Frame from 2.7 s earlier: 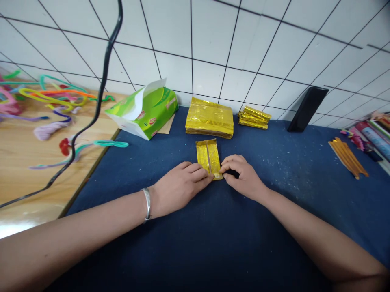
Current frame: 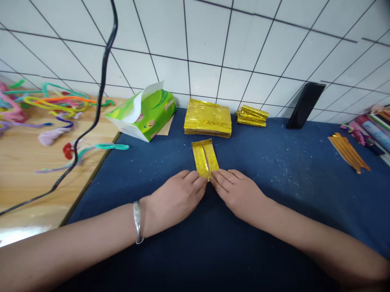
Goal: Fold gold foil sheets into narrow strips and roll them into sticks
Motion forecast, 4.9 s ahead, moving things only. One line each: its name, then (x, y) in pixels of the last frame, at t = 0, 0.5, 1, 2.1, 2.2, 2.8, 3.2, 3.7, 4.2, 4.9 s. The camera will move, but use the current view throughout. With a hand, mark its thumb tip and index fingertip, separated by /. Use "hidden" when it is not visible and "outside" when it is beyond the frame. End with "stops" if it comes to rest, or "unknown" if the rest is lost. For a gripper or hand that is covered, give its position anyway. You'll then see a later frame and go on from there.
left hand: (198, 193)/(204, 188) (201, 202)/(213, 194) (171, 152)/(176, 153) (183, 166)/(196, 165) (183, 167)/(196, 166) (188, 168)/(197, 167) (189, 169)/(197, 165) (192, 168)/(197, 164) stops
right hand: (221, 190)/(211, 180) (228, 186)/(219, 175) (227, 173)/(219, 162) (219, 188)/(215, 176) (221, 185)/(217, 175) (230, 173)/(222, 168) (231, 172)/(224, 168) (231, 166)/(225, 165) (229, 170)/(226, 166) (229, 166)/(228, 167)

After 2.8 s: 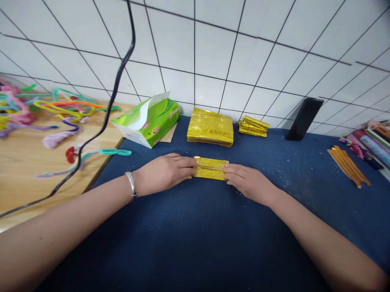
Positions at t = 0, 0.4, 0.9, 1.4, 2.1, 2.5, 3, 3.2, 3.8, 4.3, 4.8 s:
left hand: (190, 177)/(198, 176) (190, 178)/(198, 174) (193, 177)/(198, 172) (194, 174)/(198, 169) (193, 176)/(199, 171) (194, 173)/(198, 172) (195, 168)/(194, 171) (196, 168)/(194, 171) (196, 167)/(194, 171) (196, 167)/(194, 169) (196, 169)/(210, 173)
right hand: (231, 183)/(223, 178) (232, 182)/(225, 178) (232, 176)/(226, 174) (230, 180)/(227, 175) (231, 176)/(229, 177) (230, 175)/(228, 175) (231, 172)/(231, 176) (231, 172)/(231, 175) (230, 173)/(232, 175) (231, 173)/(232, 172) (231, 172)/(222, 172)

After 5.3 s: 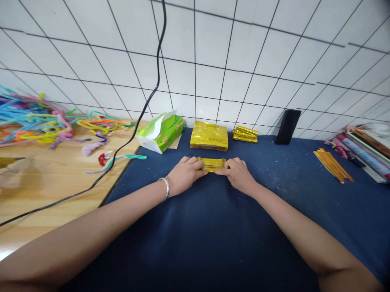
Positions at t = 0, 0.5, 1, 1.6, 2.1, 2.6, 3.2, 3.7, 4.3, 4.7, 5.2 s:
folded gold foil sheet: (212, 165) (211, 164) (212, 164) (213, 163) (213, 168) (214, 170) (217, 172) (216, 171) (216, 168) (210, 161) (211, 162)
left hand: (200, 173)/(209, 173) (202, 179)/(207, 175) (200, 180)/(207, 174) (201, 176)/(207, 166) (212, 178)/(207, 167) (212, 182)/(210, 166) (212, 185)/(214, 168) (213, 184)/(219, 180) (210, 183)/(215, 181) (194, 168)/(202, 167) (199, 174)/(210, 171)
right hand: (226, 172)/(216, 172) (234, 171)/(224, 173) (235, 171)/(225, 173) (234, 173)/(225, 172) (229, 174)/(223, 174) (230, 174)/(221, 172) (225, 167)/(217, 156) (225, 168)/(216, 158) (226, 168)/(218, 156) (227, 167)/(224, 151) (227, 168)/(223, 153)

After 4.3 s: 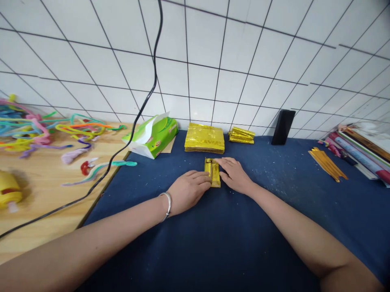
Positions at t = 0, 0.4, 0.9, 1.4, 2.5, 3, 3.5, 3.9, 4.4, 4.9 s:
folded gold foil sheet: (213, 173) (206, 166) (207, 166) (209, 166) (197, 178) (198, 178) (203, 179) stops
left hand: (207, 189)/(213, 186) (189, 173)/(198, 173) (195, 181)/(207, 176) (195, 182)/(208, 177) (177, 167)/(182, 167) (178, 179)/(191, 175) (186, 183)/(192, 180) (184, 182)/(190, 179) (186, 178)/(189, 178) (182, 181)/(189, 183)
right hand: (223, 173)/(215, 160) (224, 171)/(221, 155) (224, 172)/(220, 156) (223, 172)/(222, 152) (219, 186)/(216, 185) (216, 191)/(209, 187) (217, 193)/(217, 190) (215, 192)/(213, 190) (215, 187)/(216, 188) (218, 191)/(215, 191)

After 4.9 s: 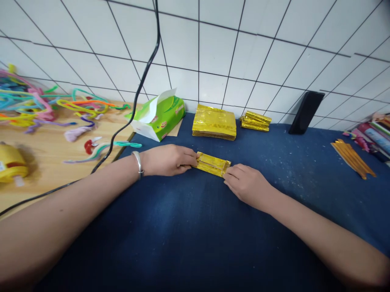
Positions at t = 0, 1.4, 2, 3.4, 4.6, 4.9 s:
left hand: (190, 167)/(197, 169) (198, 160)/(202, 160) (201, 152)/(200, 155) (200, 157)/(198, 157) stops
right hand: (229, 180)/(225, 180) (230, 170)/(226, 170) (232, 161)/(230, 165) (230, 159)/(230, 157) unknown

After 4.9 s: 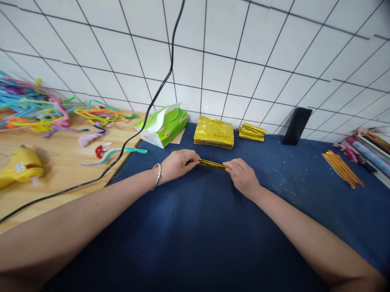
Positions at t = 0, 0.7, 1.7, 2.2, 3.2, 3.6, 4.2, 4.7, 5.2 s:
folded gold foil sheet: (212, 164) (213, 167) (214, 171) (211, 172) (211, 174) (207, 173) (207, 173) (210, 173) (211, 174)
left hand: (198, 162)/(198, 163) (205, 166)/(209, 162) (208, 171)/(202, 170) (203, 166)/(201, 167) (199, 184)/(205, 182) (200, 188)/(207, 181) (202, 187)/(205, 181) (193, 185)/(193, 186) (200, 184)/(204, 180)
right hand: (229, 170)/(223, 163) (228, 170)/(223, 168) (224, 172)/(222, 170) (226, 170)/(227, 174) (226, 180)/(217, 176) (220, 184)/(214, 179) (220, 184)/(216, 181) (229, 184)/(225, 181) (226, 187)/(218, 180)

